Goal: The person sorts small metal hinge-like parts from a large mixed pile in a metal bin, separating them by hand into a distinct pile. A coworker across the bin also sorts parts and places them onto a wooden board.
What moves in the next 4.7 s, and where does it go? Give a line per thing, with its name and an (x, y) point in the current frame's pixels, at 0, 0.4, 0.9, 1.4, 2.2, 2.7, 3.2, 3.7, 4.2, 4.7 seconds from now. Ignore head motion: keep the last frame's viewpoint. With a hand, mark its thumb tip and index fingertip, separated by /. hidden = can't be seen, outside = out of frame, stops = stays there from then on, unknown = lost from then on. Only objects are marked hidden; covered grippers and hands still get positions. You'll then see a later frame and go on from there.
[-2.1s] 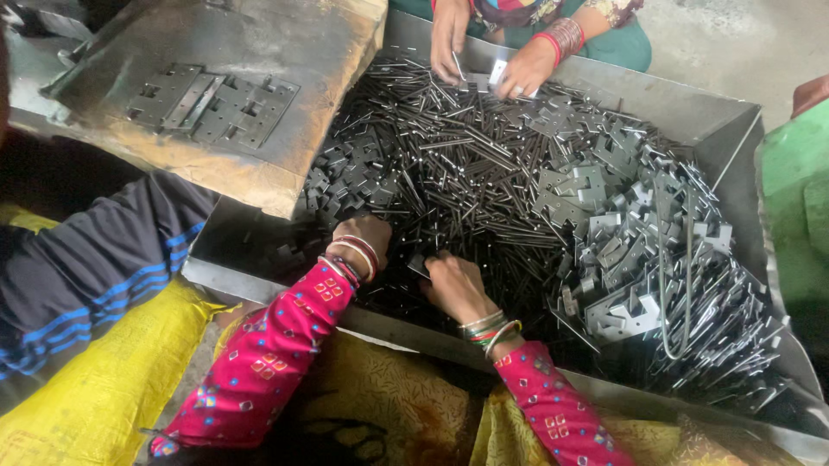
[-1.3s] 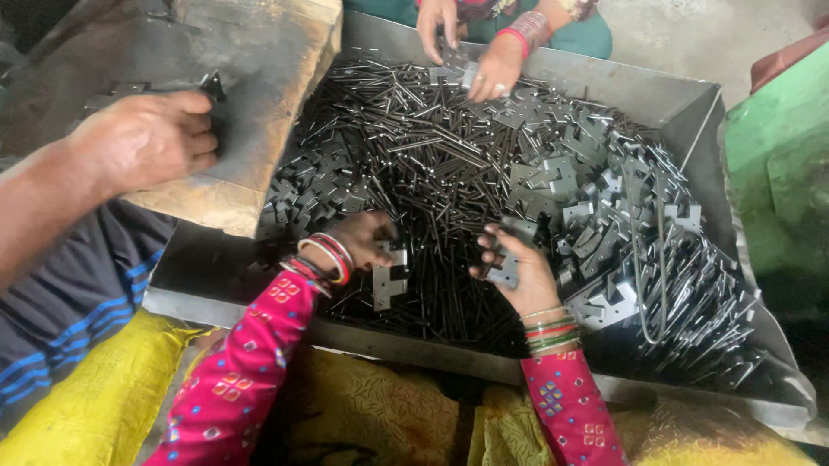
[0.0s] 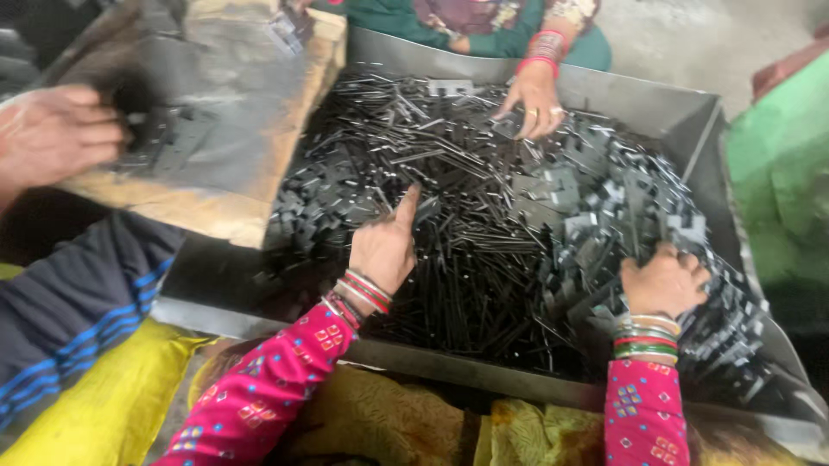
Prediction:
long bent metal tongs: (650, 233) (647, 229) (680, 198) (547, 313) (480, 254) (439, 217) (407, 240) (383, 258) (368, 265) (350, 267)
notched metal hinge leaf: (422, 210) (199, 118) (187, 141) (187, 141) (187, 141) (187, 141) (187, 141) (187, 141) hidden hidden
notched metal hinge leaf: (417, 207) (190, 114) (175, 139) (175, 139) (175, 139) (175, 139) (175, 139) (175, 139) hidden hidden
left hand: (401, 237)/(411, 185) (238, 112)/(221, 71) (406, 236)/(396, 212) (282, 279)/(279, 276) (257, 263)/(249, 260) (263, 267)/(249, 263) (248, 264)/(242, 250) (246, 264)/(238, 253) (244, 258)/(239, 245) (243, 261)/(240, 255)
right hand: (626, 264)/(662, 255) (633, 259)/(650, 256) (671, 241)/(682, 244) (540, 256)/(548, 222) (331, 248)/(318, 215) (514, 232)/(466, 182) (308, 275)/(309, 272) (461, 276)/(458, 272) (454, 295)/(447, 255) (406, 257)/(366, 245)

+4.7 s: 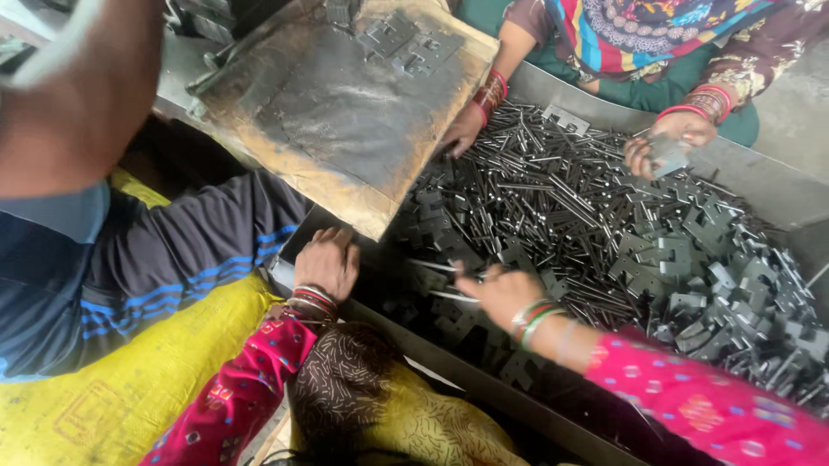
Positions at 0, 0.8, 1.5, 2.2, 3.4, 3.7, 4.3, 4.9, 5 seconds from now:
long bent metal tongs: (447, 282) (614, 305) outside outside stops
notched metal hinge leaf: hidden hidden hidden hidden (581, 295) (585, 283) (593, 311) (350, 139) (354, 141)
notched metal hinge leaf: hidden hidden hidden hidden (682, 377) (667, 377) (611, 316) (358, 142) (364, 144)
notched metal hinge leaf: hidden hidden hidden hidden hidden hidden (646, 395) (696, 370) (675, 358)
left hand: (353, 247)/(349, 240) (354, 249)/(348, 245) (387, 276)/(385, 264) (512, 314)/(516, 276) (551, 285)/(543, 283) (545, 284)/(551, 273) (548, 311)/(561, 289) (364, 129)/(359, 117) (382, 143)/(373, 134)
right hand: (496, 287)/(460, 264) (708, 399)/(660, 310) (785, 405)/outside (726, 362)/(715, 354) (638, 351)/(620, 343) (623, 349)/(602, 331) (627, 408)/(647, 400) (703, 377)/(703, 372) (691, 366)/(679, 365)

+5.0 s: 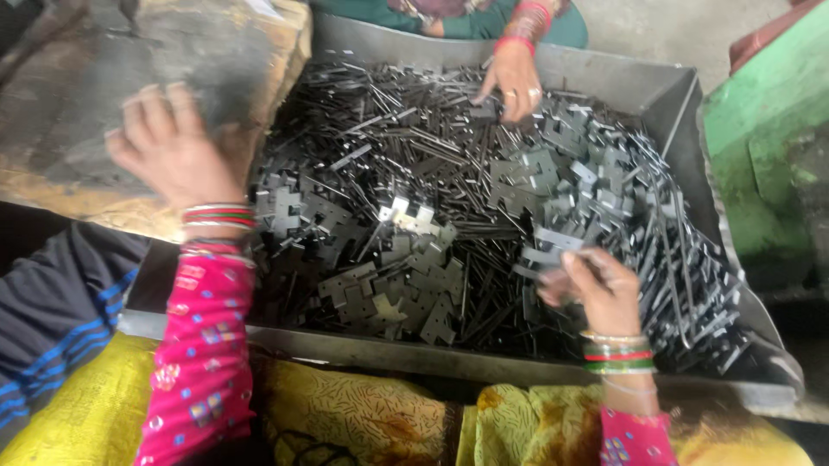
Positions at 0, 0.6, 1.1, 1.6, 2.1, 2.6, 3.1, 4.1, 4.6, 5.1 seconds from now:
notched metal hinge leaf: (151, 142) (188, 152) (188, 152) (188, 152) hidden hidden hidden hidden hidden hidden
notched metal hinge leaf: (133, 141) (184, 145) (184, 145) (184, 145) hidden hidden hidden hidden hidden hidden
notched metal hinge leaf: hidden (437, 226) (443, 215) (482, 258) (467, 224) (306, 115) (187, 137) hidden hidden hidden
notched metal hinge leaf: (551, 255) (585, 253) (513, 273) (517, 282) (459, 229) (300, 120) (168, 129) hidden hidden hidden
notched metal hinge leaf: hidden hidden hidden hidden hidden hidden hidden (444, 204) (316, 111) (177, 142)
notched metal hinge leaf: (640, 293) (640, 293) (640, 293) (640, 293) (625, 308) (644, 262) (601, 286) (563, 272) (310, 116) (155, 137)
notched metal hinge leaf: hidden hidden hidden hidden hidden hidden hidden hidden (556, 255) (524, 254)
left hand: (210, 135)/(194, 129) (433, 259)/(439, 246) (436, 223)/(432, 211) (498, 272)/(492, 248) (447, 238)/(451, 212) (276, 149)/(269, 152) (316, 147)/(305, 150) (442, 200)/(448, 196) (290, 161)/(289, 149) (363, 183)/(369, 148)
right hand: (569, 257)/(562, 260) (548, 256)/(545, 246) (501, 286)/(513, 289) (526, 257)/(514, 260) (623, 295)/(646, 288) (672, 247)/(673, 248) (633, 254)/(623, 253) (567, 238)/(548, 245) (546, 257)/(578, 250) (546, 256)/(552, 249)

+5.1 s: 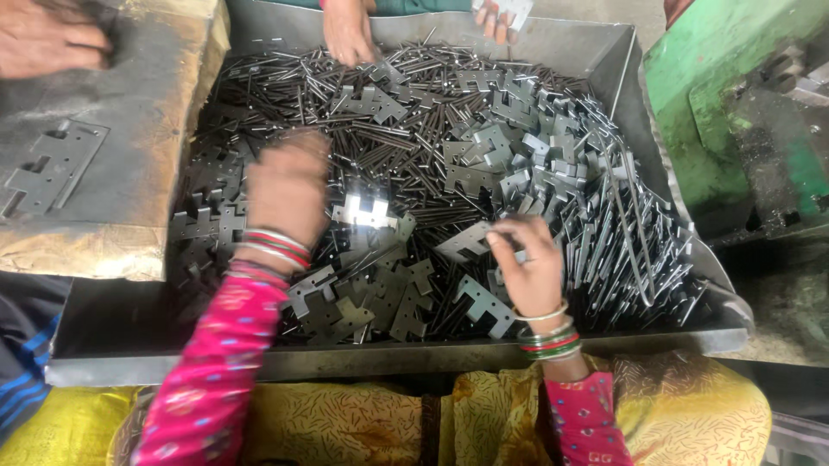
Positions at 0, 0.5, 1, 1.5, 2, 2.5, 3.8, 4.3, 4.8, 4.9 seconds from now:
notched metal hinge leaf: hidden (336, 175) (330, 169) (413, 232) outside outside outside hidden hidden hidden
notched metal hinge leaf: (469, 241) (493, 247) (425, 220) (426, 239) outside outside outside hidden hidden hidden
notched metal hinge leaf: hidden hidden hidden hidden hidden hidden (356, 168) (427, 250) (66, 131) (67, 132)
notched metal hinge leaf: hidden hidden hidden hidden (515, 272) (507, 266) (508, 230) (437, 253) (54, 136) (54, 137)
notched metal hinge leaf: (486, 306) (486, 306) (486, 306) (486, 306) (486, 306) (486, 306) (486, 306) (475, 307) (464, 308) (462, 304)
left hand: (298, 186)/(298, 149) (341, 170)/(332, 168) (324, 153)/(326, 159) (406, 256)/(403, 217) outside (304, 202)/(300, 204) (347, 183)/(345, 153) (425, 264)/(424, 220) (77, 154)/(51, 107) (108, 147)/(61, 98)
right hand: (491, 240)/(497, 231) (484, 215)/(476, 229) (409, 229)/(411, 228) (447, 221)/(417, 233) (510, 267)/(527, 249) (512, 261)/(512, 244) (490, 231)/(488, 231) (458, 236)/(439, 234) (462, 306)/(480, 292) (460, 306)/(479, 290)

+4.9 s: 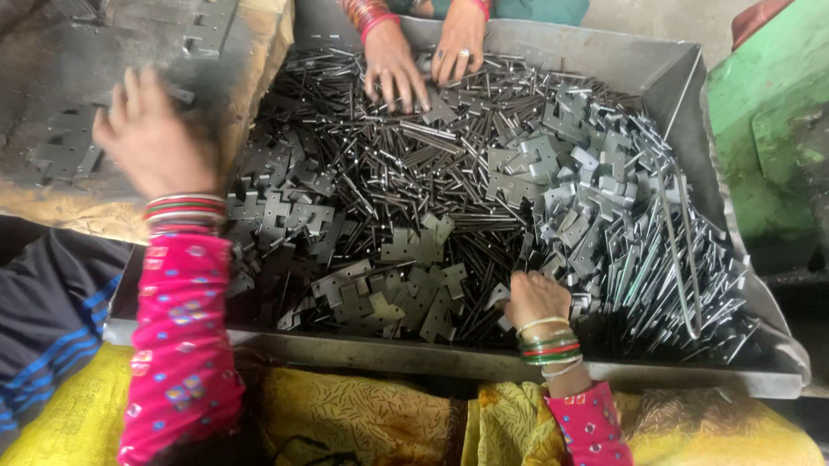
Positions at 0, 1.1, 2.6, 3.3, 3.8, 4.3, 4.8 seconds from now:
notched metal hinge leaf: (158, 108) (167, 126) (167, 126) hidden hidden hidden hidden
notched metal hinge leaf: hidden (422, 218) (161, 135) hidden hidden hidden hidden
notched metal hinge leaf: (501, 304) (474, 272) (137, 133) hidden hidden hidden hidden
notched metal hinge leaf: hidden hidden hidden hidden (438, 238) (465, 244) (322, 99)
notched metal hinge leaf: hidden hidden (543, 278) (503, 268) (488, 272) (519, 268) (312, 105)
left hand: (190, 124)/(157, 76) (435, 198)/(429, 197) (272, 136)/(254, 105) (408, 272)/(405, 261) (447, 223)/(443, 235) (475, 242)/(468, 225) (294, 153)/(297, 139)
right hand: (498, 306)/(519, 292) (501, 279)/(484, 268) (534, 286)/(551, 271) (492, 277)/(504, 271) (476, 282)/(485, 281) (519, 240)/(503, 243) (544, 264)/(573, 280)

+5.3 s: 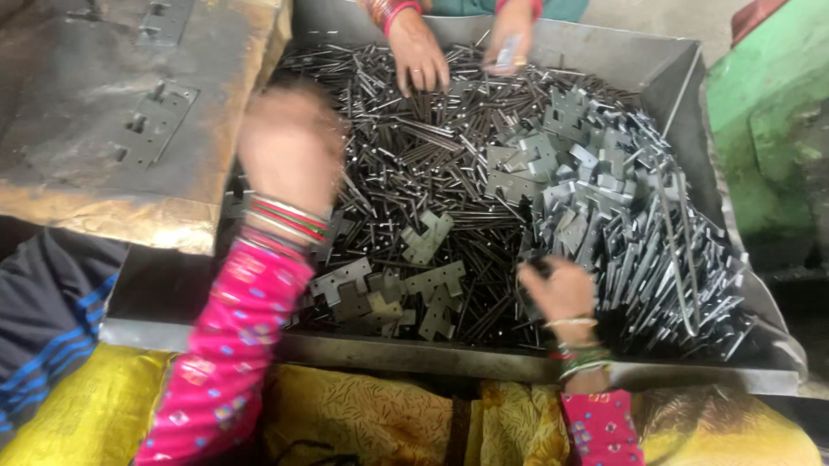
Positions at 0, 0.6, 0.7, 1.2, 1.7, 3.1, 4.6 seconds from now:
notched metal hinge leaf: hidden hidden (447, 210) (433, 181) (503, 246) (192, 117) hidden
notched metal hinge leaf: (534, 285) (602, 249) (577, 242) (512, 228) (513, 247) (173, 113) hidden
notched metal hinge leaf: hidden hidden hidden hidden hidden (453, 242) (452, 174)
notched metal hinge leaf: hidden hidden hidden hidden hidden (502, 233) (442, 178)
left hand: (320, 128)/(314, 127) (444, 245)/(439, 222) (442, 230)/(436, 214) (428, 179)/(433, 173) (506, 265)/(498, 231) (442, 251)/(444, 243) (418, 203)/(434, 173)
right hand: (519, 267)/(536, 263) (600, 244)/(583, 226) (555, 237)/(548, 227) (498, 238)/(503, 233) (531, 233)/(502, 236) (502, 247)/(507, 237) (563, 256)/(583, 246)

